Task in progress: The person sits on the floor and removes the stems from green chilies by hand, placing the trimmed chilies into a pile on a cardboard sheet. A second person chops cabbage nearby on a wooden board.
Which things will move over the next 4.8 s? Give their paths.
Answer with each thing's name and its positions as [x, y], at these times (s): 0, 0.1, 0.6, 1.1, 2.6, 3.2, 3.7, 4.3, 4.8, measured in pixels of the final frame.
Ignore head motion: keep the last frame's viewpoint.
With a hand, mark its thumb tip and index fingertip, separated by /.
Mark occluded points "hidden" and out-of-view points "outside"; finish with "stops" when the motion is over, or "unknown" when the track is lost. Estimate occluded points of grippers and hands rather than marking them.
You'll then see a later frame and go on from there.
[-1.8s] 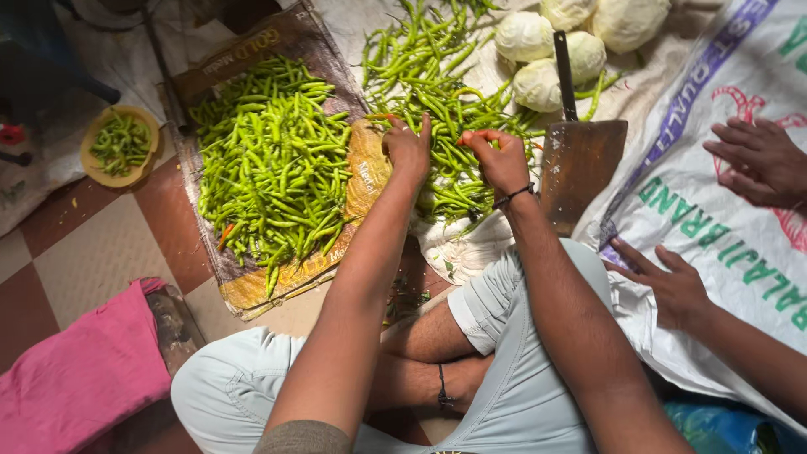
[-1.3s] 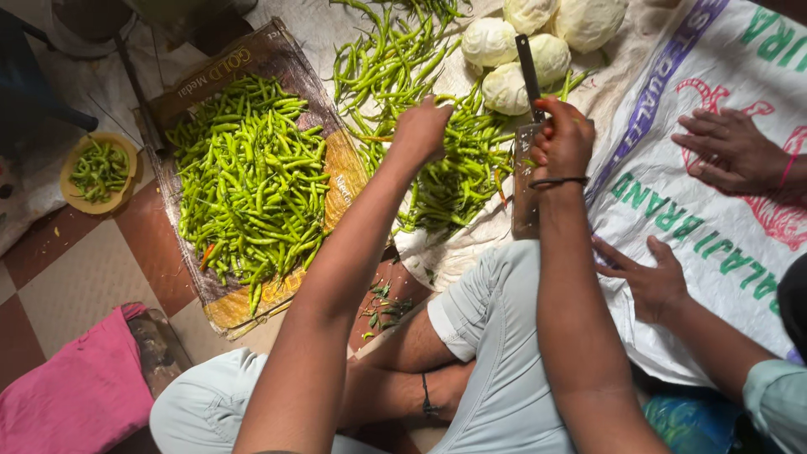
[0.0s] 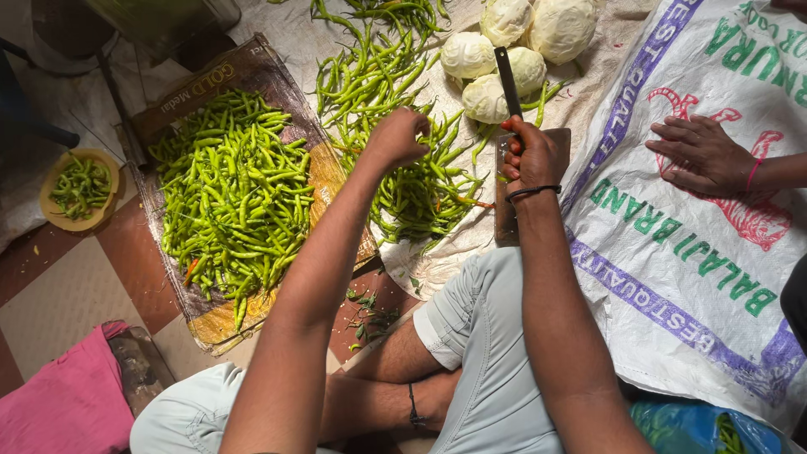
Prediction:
handful of trimmed green chilies: hidden hidden [398, 162] [395, 167] [382, 157] [381, 167] [363, 168] [373, 182] [357, 167]
small bunch of green chili pieces and stems: hidden hidden hidden hidden [469, 162] [437, 166] [449, 170] [426, 167] [437, 175]
left hand: [424, 151]/[424, 136] [423, 158]/[419, 148] [404, 154]/[408, 152] [409, 168]/[406, 163] [407, 156]/[406, 159] [405, 164]/[405, 167] [390, 167]/[373, 166] [400, 192]/[397, 191] [372, 189]/[367, 177]
right hand: [517, 117]/[507, 125] [507, 122]/[498, 131] [416, 168]/[415, 164] [436, 151]/[437, 157] [466, 138]/[450, 139] [415, 162]/[422, 177] [438, 154]/[430, 154] [400, 171]/[401, 166] [421, 161]/[420, 169]

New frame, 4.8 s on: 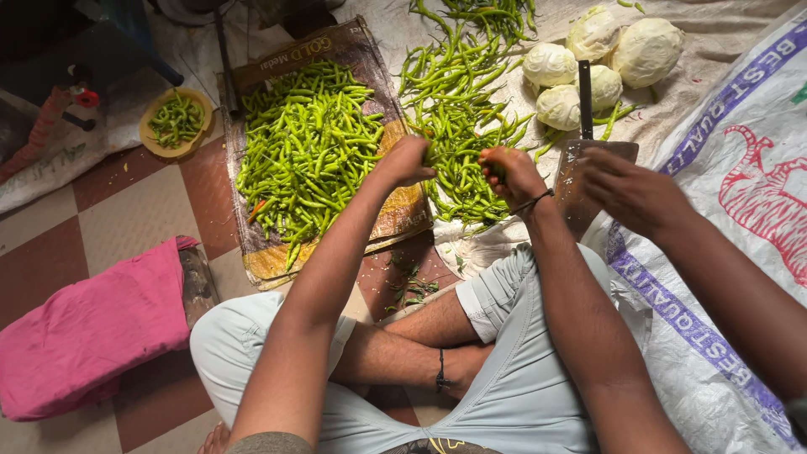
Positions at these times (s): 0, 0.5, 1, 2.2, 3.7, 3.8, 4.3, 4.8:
handful of trimmed green chilies: [422, 149] [423, 169] [420, 171] [427, 145] [417, 162] [414, 167] [423, 182] [409, 159]
small bunch of green chili pieces and stems: [497, 169] [485, 165] [472, 181] [479, 174] [514, 165] [502, 166] [471, 178] [462, 182]
left hand: [432, 173]/[429, 160] [443, 181]/[431, 179] [438, 161]/[431, 163] [450, 149]/[452, 146] [419, 181]/[420, 181] [419, 185]/[418, 184] [444, 186]/[441, 186] [430, 161]/[431, 156]
right hand: [485, 153]/[482, 161] [472, 164]/[463, 171] [453, 190]/[450, 196] [456, 174]/[453, 183] [510, 142]/[500, 140] [497, 144]/[486, 151] [456, 183]/[449, 165] [441, 185]/[443, 183]

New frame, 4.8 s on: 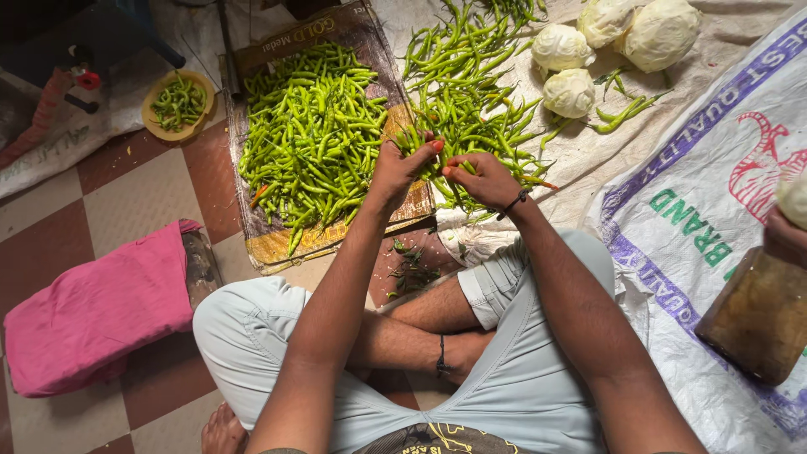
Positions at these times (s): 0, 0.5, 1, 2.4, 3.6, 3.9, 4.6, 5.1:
handful of trimmed green chilies: [414, 144] [433, 167] [444, 171] [424, 150] [355, 119] hidden hidden hidden
handful of trimmed green chilies: hidden hidden hidden hidden hidden hidden [434, 146] [459, 160]
small bunch of green chili pieces and stems: [468, 168] [480, 160] [501, 142] [517, 149] [508, 146] [524, 137] [475, 160] [482, 165]
left hand: [436, 146]/[436, 141] [453, 162]/[448, 156] [452, 184]/[447, 166] [439, 161]/[431, 158] [365, 142]/[347, 107] [400, 155]/[393, 129] [445, 145]/[442, 123] [466, 154]/[473, 141]
right hand: [447, 171]/[448, 170] [483, 144]/[470, 154] [483, 133]/[473, 144] [498, 159]/[511, 145] [482, 141]/[478, 145] [503, 123]/[498, 131] [452, 166]/[456, 162] [481, 141]/[482, 156]

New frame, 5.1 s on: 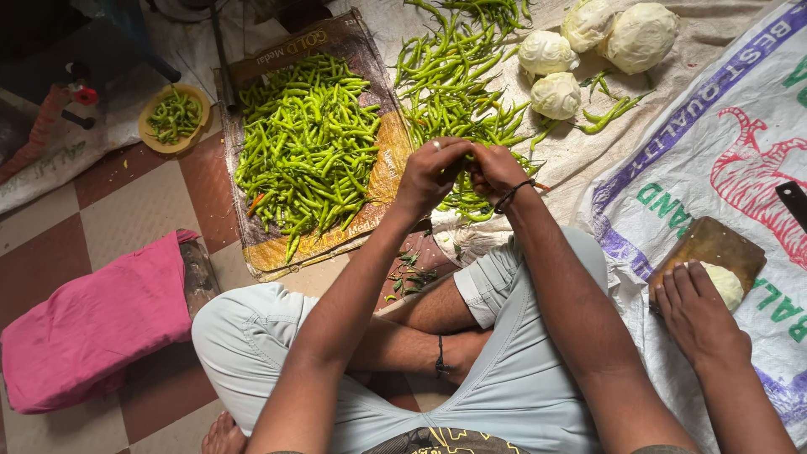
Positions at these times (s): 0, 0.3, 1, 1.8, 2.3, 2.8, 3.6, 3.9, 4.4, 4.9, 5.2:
handful of trimmed green chilies: [451, 161] [442, 174] [431, 169] [439, 154] [416, 157] [425, 140] [420, 146] [421, 134] [428, 154] [381, 165] [418, 178]
small bunch of green chili pieces and stems: [474, 166] [467, 180] [506, 145] [474, 158] [513, 143] [467, 158] [513, 142] [506, 140] [471, 159] [477, 155] [468, 166]
left hand: [457, 155]/[464, 142] [453, 176]/[456, 162] [439, 184]/[434, 175] [447, 141]/[447, 138] [438, 169]/[416, 164] [444, 139]/[440, 145] [429, 160]/[427, 148] [436, 139]/[431, 139] [446, 161]/[446, 149] [410, 160]/[410, 162] [449, 186]/[447, 184]
right hand: [472, 143]/[474, 158] [460, 164]/[463, 168] [485, 140]/[478, 147] [454, 163]/[452, 167] [517, 119]/[503, 125] [451, 164]/[452, 160] [526, 108]/[514, 137] [482, 130]/[491, 153] [461, 151]/[460, 164] [457, 152]/[451, 157] [446, 167]/[441, 170]

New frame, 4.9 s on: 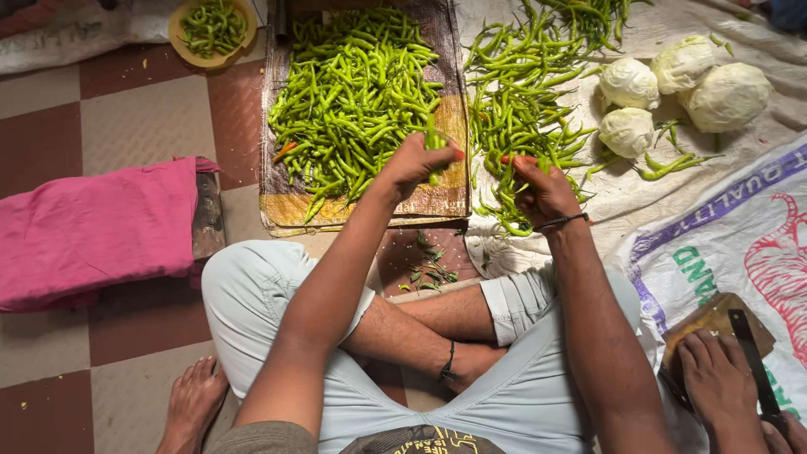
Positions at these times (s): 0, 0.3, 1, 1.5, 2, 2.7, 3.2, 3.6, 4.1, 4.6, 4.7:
brown and gold printed sheet: [363, 103] [363, 103] [363, 103] [363, 103] [363, 103] [363, 103] [363, 103] [363, 103] [355, 112] [341, 104] [339, 99]
handful of trimmed green chilies: [434, 149] [467, 174] [447, 157] hidden hidden hidden hidden hidden hidden hidden hidden
small bunch of green chili pieces and stems: [536, 169] [524, 177] [522, 177] [530, 175] [748, 379] outside outside outside hidden hidden hidden
left hand: [468, 153]/[463, 154] [498, 192]/[493, 188] [478, 167]/[475, 169] [387, 146]/[364, 131] unknown
right hand: [517, 160]/[506, 162] [501, 171]/[493, 172] [492, 179]/[485, 177] [512, 171]/[501, 177] [792, 373]/[760, 345] outside outside outside [563, 327]/[590, 300] [510, 156]/[571, 97] [510, 154]/[532, 110]

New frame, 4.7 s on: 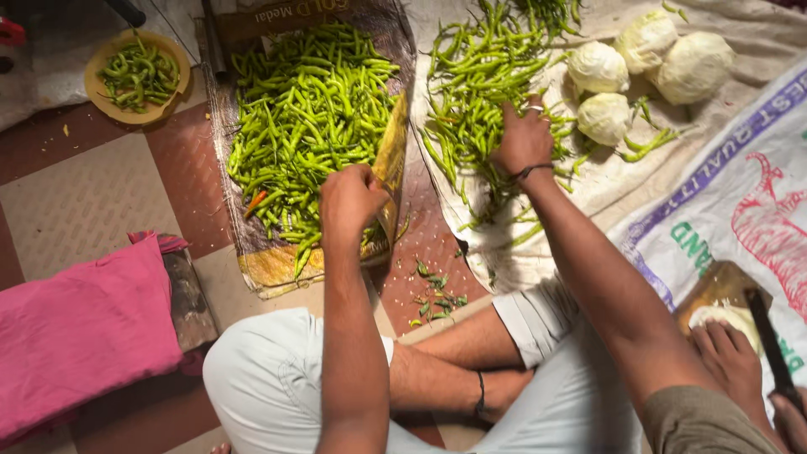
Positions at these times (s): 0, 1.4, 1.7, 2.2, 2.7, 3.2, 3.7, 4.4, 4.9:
brown and gold printed sheet: [309, 141] [313, 140] [313, 141] [322, 144] [331, 146] stops
loose pile of green chilies with stems: [494, 107] [510, 138] [517, 150] [524, 144] stops
few long green chilies: hidden hidden hidden hidden [481, 190] [475, 192] [468, 187] [451, 196] [470, 172]
left hand: [377, 190]/[371, 185] [392, 195]/[381, 191] [389, 192]/[380, 188] [460, 216]/[452, 202] [469, 169]/[470, 167] [465, 172]/[469, 167] [474, 195]/[471, 182] [472, 187]/[460, 189] [472, 170]/[475, 171]
right hand: [487, 156]/[501, 108] [547, 165]/[524, 123] [457, 135]/[449, 112] [554, 102]/[557, 84] [490, 187]/[474, 189] [482, 197]/[475, 203] [477, 179]/[476, 174] [517, 156]/[524, 152] [514, 154]/[519, 147]

